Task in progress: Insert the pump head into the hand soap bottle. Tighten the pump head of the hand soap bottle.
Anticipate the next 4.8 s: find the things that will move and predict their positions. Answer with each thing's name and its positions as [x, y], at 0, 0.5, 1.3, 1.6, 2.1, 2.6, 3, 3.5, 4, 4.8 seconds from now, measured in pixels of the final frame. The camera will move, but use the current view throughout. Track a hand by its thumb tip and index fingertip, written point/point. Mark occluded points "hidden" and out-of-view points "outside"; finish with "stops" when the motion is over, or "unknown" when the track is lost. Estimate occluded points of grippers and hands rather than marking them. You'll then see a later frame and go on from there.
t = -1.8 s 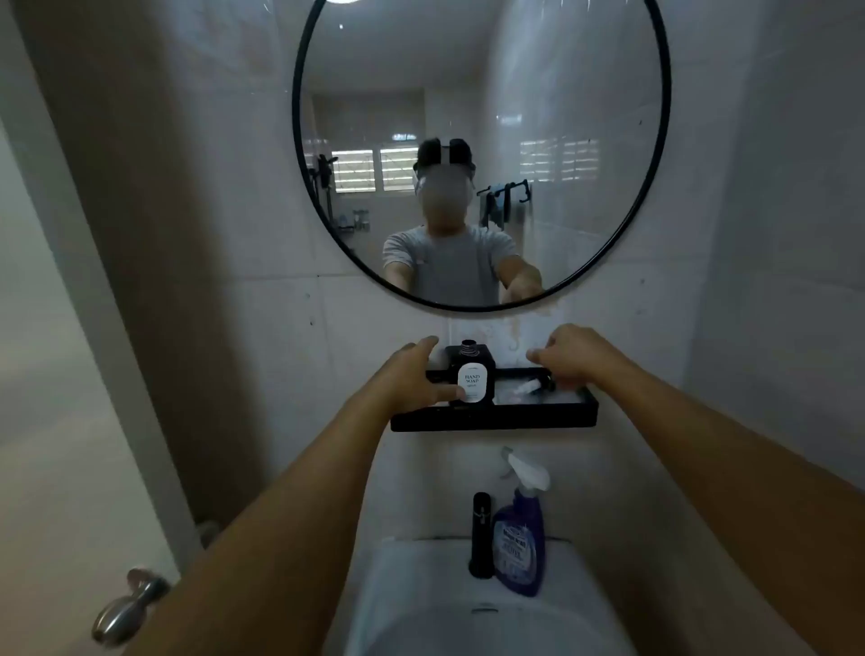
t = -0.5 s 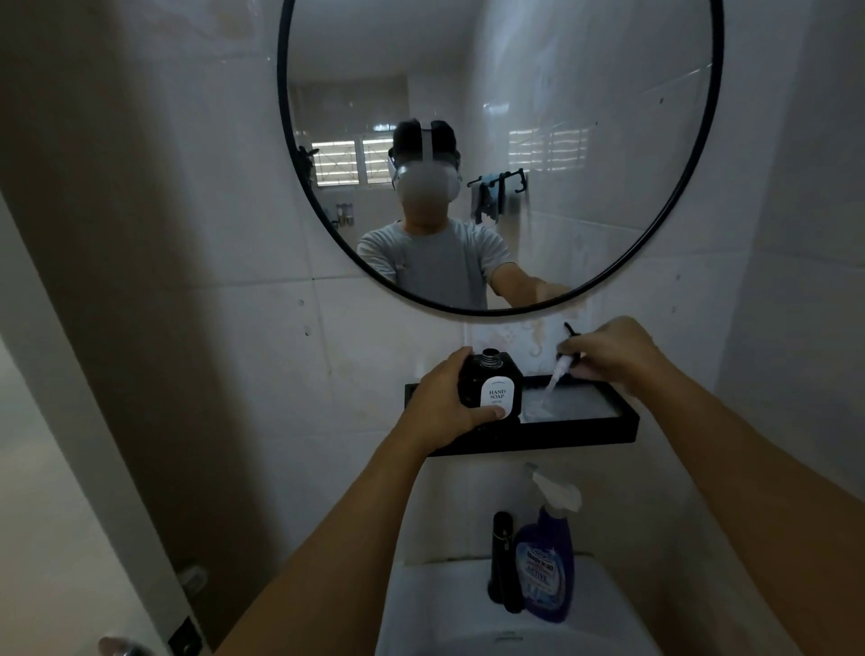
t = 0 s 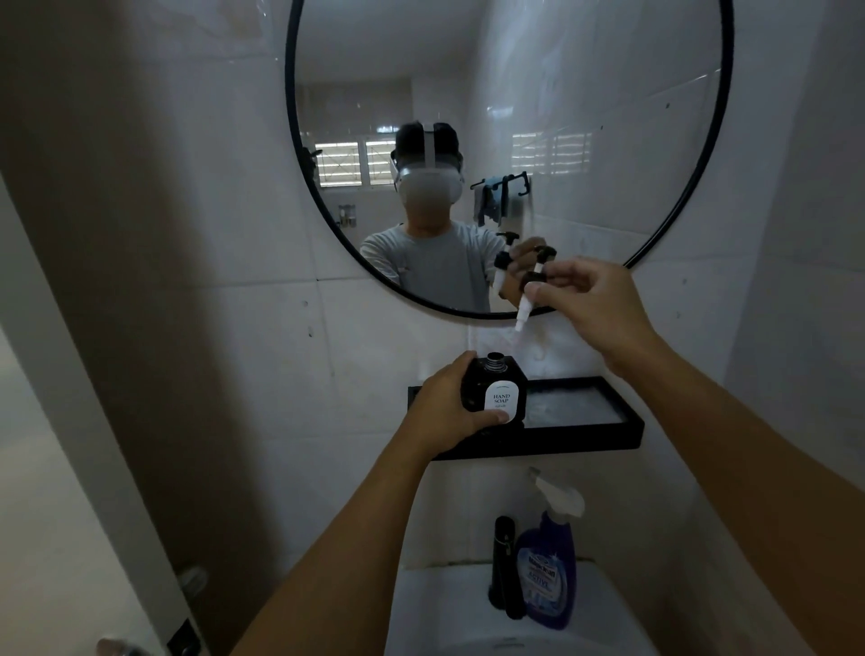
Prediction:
black pump head with white stem: [534, 281] [509, 302] [496, 328] [495, 337] [498, 347] stops
right hand: [528, 287]/[537, 271] [504, 308]/[512, 287] [489, 339]/[497, 318] [490, 352]/[497, 330] [495, 358]/[496, 339] [489, 359]/[502, 348] [491, 358]/[494, 346] [497, 359]/[500, 344] [495, 362]/[502, 350] [494, 361]/[504, 351]

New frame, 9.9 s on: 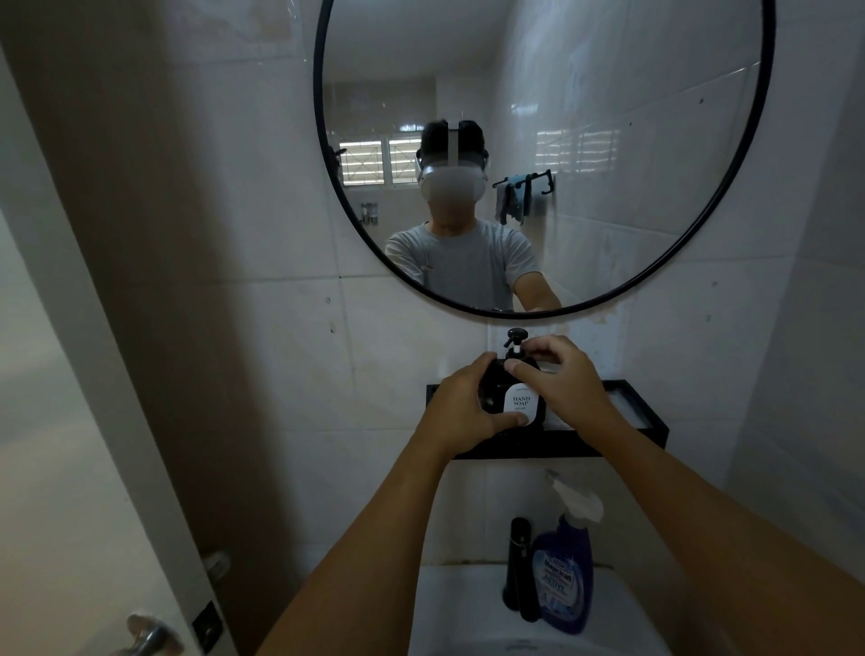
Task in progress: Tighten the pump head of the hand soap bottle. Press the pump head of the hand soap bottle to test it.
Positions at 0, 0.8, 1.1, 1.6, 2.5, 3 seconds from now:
right hand: [510, 361]/[518, 347] [509, 361]/[516, 352] [508, 362]/[518, 356] [512, 347]/[524, 326] [486, 340]/[513, 329] [500, 349]/[514, 341]

